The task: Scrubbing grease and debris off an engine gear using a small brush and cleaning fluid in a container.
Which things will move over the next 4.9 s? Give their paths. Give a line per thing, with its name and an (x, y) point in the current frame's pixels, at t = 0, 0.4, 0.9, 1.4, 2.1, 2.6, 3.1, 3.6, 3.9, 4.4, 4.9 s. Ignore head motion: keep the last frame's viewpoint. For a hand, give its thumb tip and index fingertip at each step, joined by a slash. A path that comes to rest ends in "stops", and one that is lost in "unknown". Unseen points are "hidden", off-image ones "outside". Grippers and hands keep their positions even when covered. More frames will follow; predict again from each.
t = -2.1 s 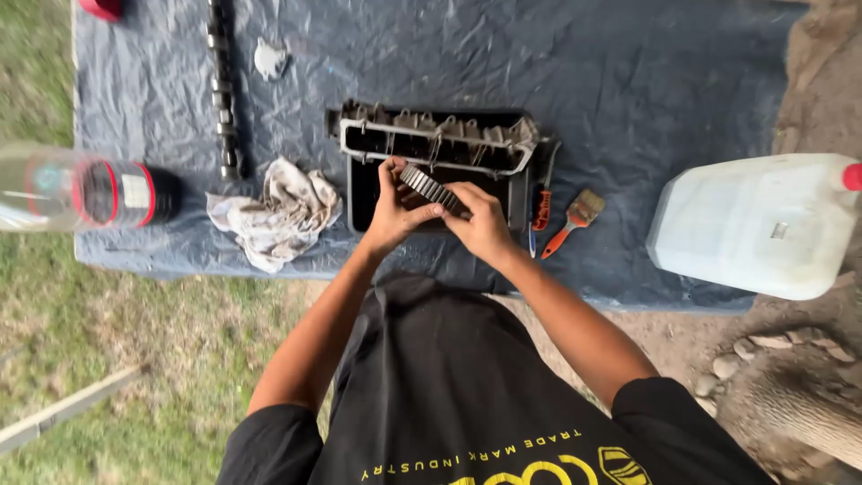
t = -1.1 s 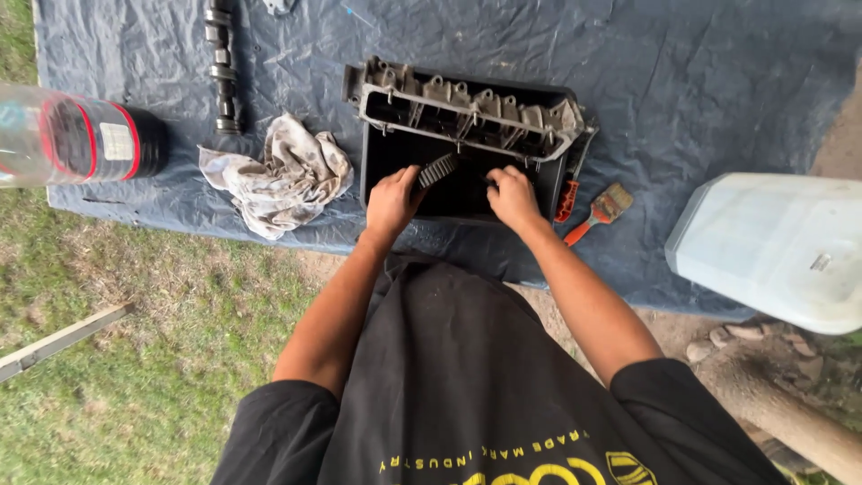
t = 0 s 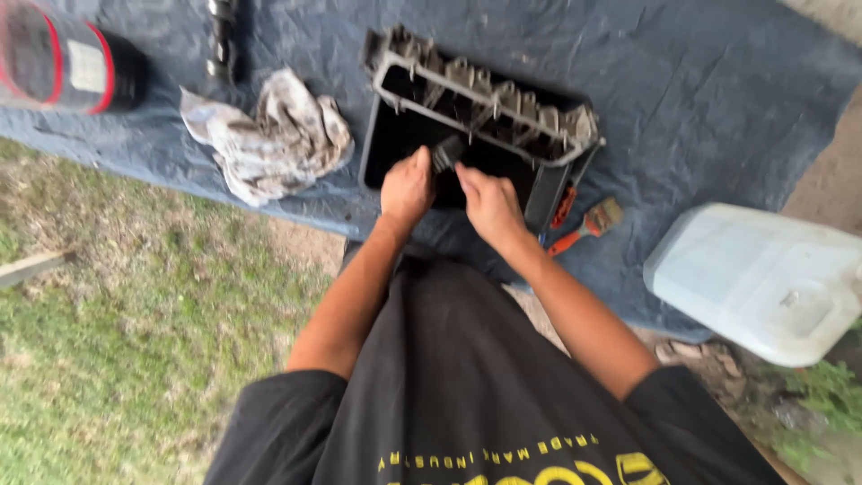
small black scrubbing brush: (455, 163) (458, 162) (461, 163) (462, 162) (452, 144) (459, 159) (448, 157) (449, 169) (443, 167) (438, 159) (435, 157)
right hand: (463, 177)/(455, 166) (466, 181)/(457, 171) (465, 180)/(458, 166) (467, 178)/(460, 164) (463, 161)/(454, 150) (463, 167)/(457, 162) (456, 171)/(447, 162) (459, 184)/(451, 174) (452, 181)/(445, 172) (447, 175)/(440, 163) (442, 171)/(436, 159)

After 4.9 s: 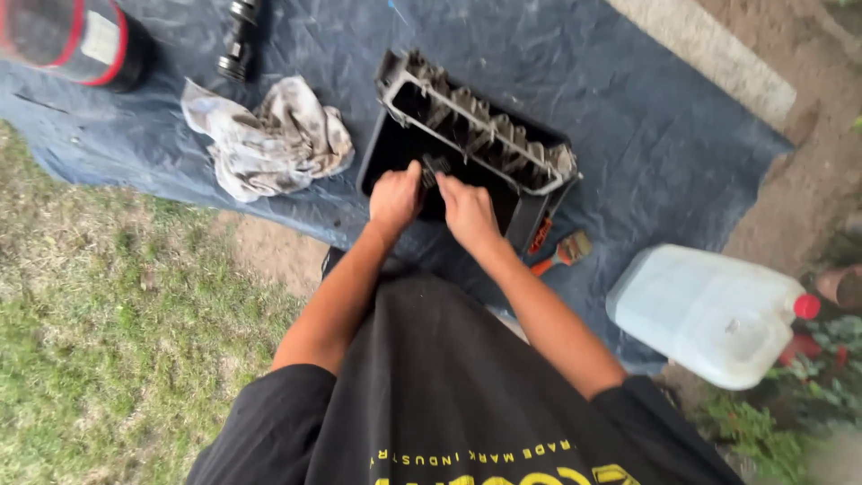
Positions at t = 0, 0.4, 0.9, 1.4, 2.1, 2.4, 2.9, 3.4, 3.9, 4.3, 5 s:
small black scrubbing brush: (436, 172) (433, 167) (439, 174) (449, 171) (439, 159) (441, 162) (451, 180) (441, 165) (443, 165) (439, 167) (472, 189)
left hand: (421, 189)/(415, 175) (416, 187)/(412, 171) (414, 187)/(411, 175) (415, 187)/(411, 174) (415, 186)/(412, 172) (415, 186)/(412, 172) (417, 188)/(412, 175) (416, 188)/(412, 172) (413, 184)/(412, 166) (414, 188)/(411, 171) (404, 192)/(399, 180)
right hand: (442, 185)/(436, 175) (441, 184)/(433, 175) (445, 186)/(438, 177) (454, 181)/(447, 173) (447, 172)/(439, 166) (449, 174)/(444, 168) (456, 196)/(450, 189) (448, 177)/(441, 168) (448, 175)/(442, 173) (447, 177)/(440, 169) (477, 203)/(474, 192)

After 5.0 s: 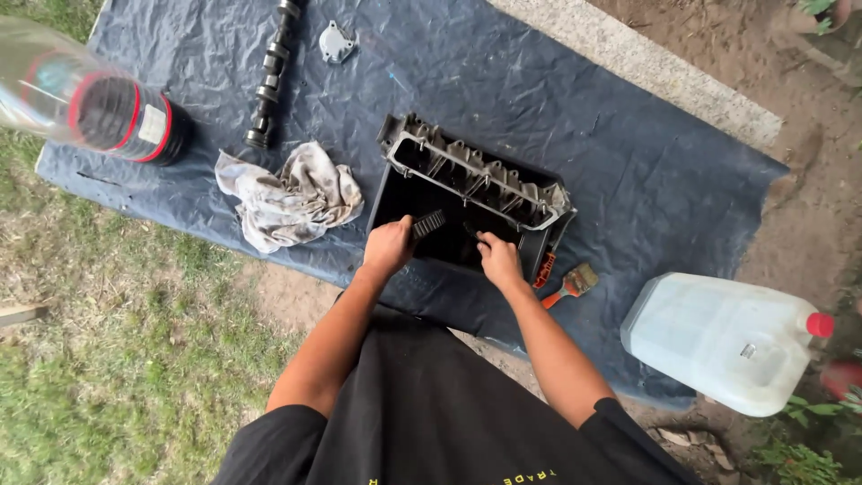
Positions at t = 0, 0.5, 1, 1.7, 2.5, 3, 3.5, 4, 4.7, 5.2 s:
toothed metal engine gear: (426, 225) (432, 217) (436, 214) (442, 214) (435, 213) (434, 215) (436, 216) (436, 217) (433, 213) (427, 222)
small black scrubbing brush: (475, 233) (442, 222) (441, 214) (452, 226) (443, 210) (442, 212) (451, 213) (452, 224) (471, 244) (443, 231)
left hand: (413, 239)/(408, 229) (424, 232)/(419, 226) (428, 229)/(421, 223) (434, 227)/(427, 222) (427, 227)/(421, 221) (427, 230)/(421, 223) (424, 229)/(420, 222) (426, 232)/(420, 222) (423, 225)/(416, 219) (420, 241)/(412, 229)
right hand: (482, 246)/(478, 236) (451, 236)/(445, 226) (451, 236)/(444, 215) (459, 242)/(460, 234) (448, 227)/(445, 215) (446, 224)/(447, 223) (456, 226)/(452, 217) (458, 235)/(454, 224) (477, 253)/(471, 244) (450, 243)/(446, 235)

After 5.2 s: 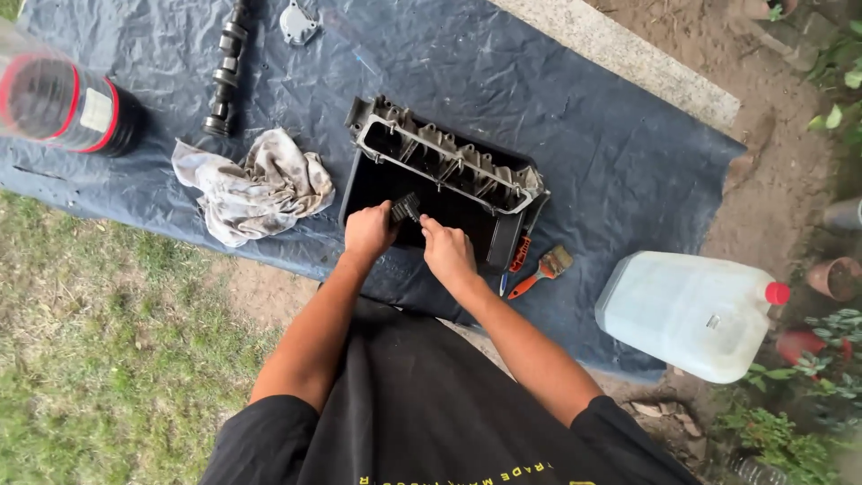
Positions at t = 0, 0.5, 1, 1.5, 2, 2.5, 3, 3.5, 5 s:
small black scrubbing brush: (418, 217) (420, 201) (425, 205) (418, 196) (421, 198) (422, 201) (415, 194) (470, 213) (414, 192)
left hand: (395, 228)/(386, 217) (401, 211)/(393, 206) (403, 215)/(399, 209) (403, 214)/(398, 208) (402, 214)/(398, 209) (400, 213)/(396, 208) (403, 215)/(396, 207) (389, 221)/(392, 201) (401, 221)/(396, 208)
right hand: (425, 229)/(421, 221) (427, 214)/(423, 202) (433, 218)/(428, 207) (425, 209)/(424, 200) (427, 210)/(426, 199) (427, 213)/(424, 201) (422, 205)/(419, 191) (474, 218)/(471, 212) (421, 203)/(418, 192)

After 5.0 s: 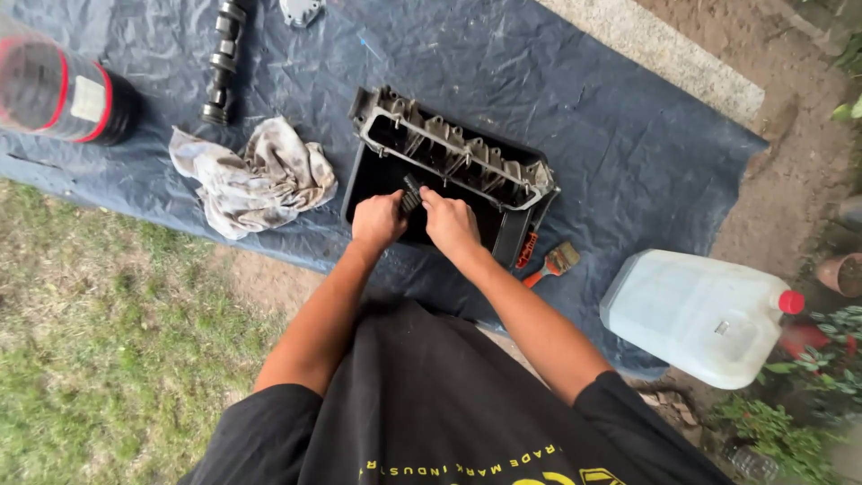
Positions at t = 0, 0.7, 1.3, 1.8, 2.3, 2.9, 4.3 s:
small black scrubbing brush: (418, 189) (427, 203) (421, 195) (432, 209) (416, 183) (428, 200) (430, 200)
left hand: (405, 216)/(400, 202) (401, 220)/(399, 201) (402, 219)/(396, 204) (404, 215)/(398, 204) (403, 213)/(399, 198) (404, 217)/(400, 199) (410, 206)/(406, 186)
right hand: (425, 201)/(423, 189) (435, 215)/(431, 204) (429, 206)/(425, 197) (439, 222)/(434, 210) (425, 196)/(419, 185) (434, 213)/(431, 199) (439, 212)/(432, 202)

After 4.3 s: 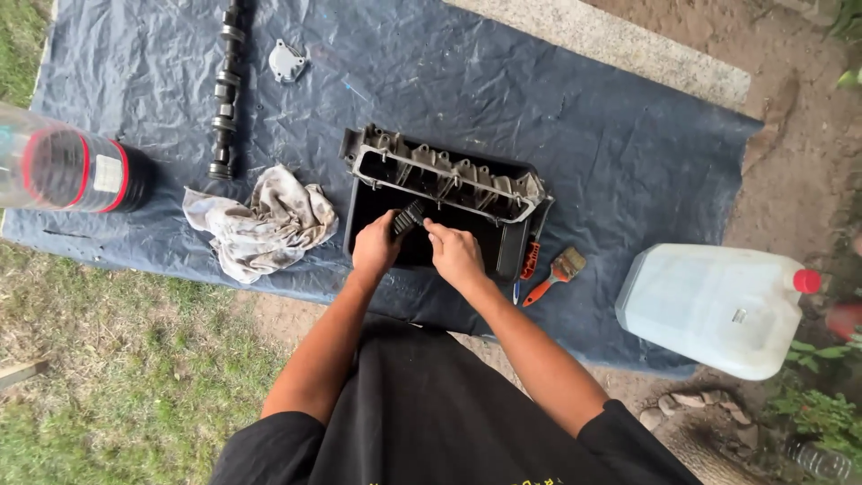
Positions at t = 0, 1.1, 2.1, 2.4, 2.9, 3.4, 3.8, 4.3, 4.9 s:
small black scrubbing brush: (423, 222) (420, 224) (412, 214) (417, 218) (467, 236) (418, 227) (412, 214) (421, 229) (422, 227)
left hand: (407, 231)/(401, 212) (401, 236)/(394, 218) (402, 239)/(394, 221) (401, 240)/(393, 221) (406, 239)/(396, 227) (403, 243)/(390, 234) (403, 237)/(395, 229) stops
right hand: (433, 233)/(425, 224) (426, 237)/(421, 222) (419, 225)/(417, 219) (425, 234)/(422, 225) (471, 242)/(470, 236) (427, 239)/(420, 230) (419, 225)/(416, 217) (429, 241)/(424, 232) (431, 239)/(425, 231)

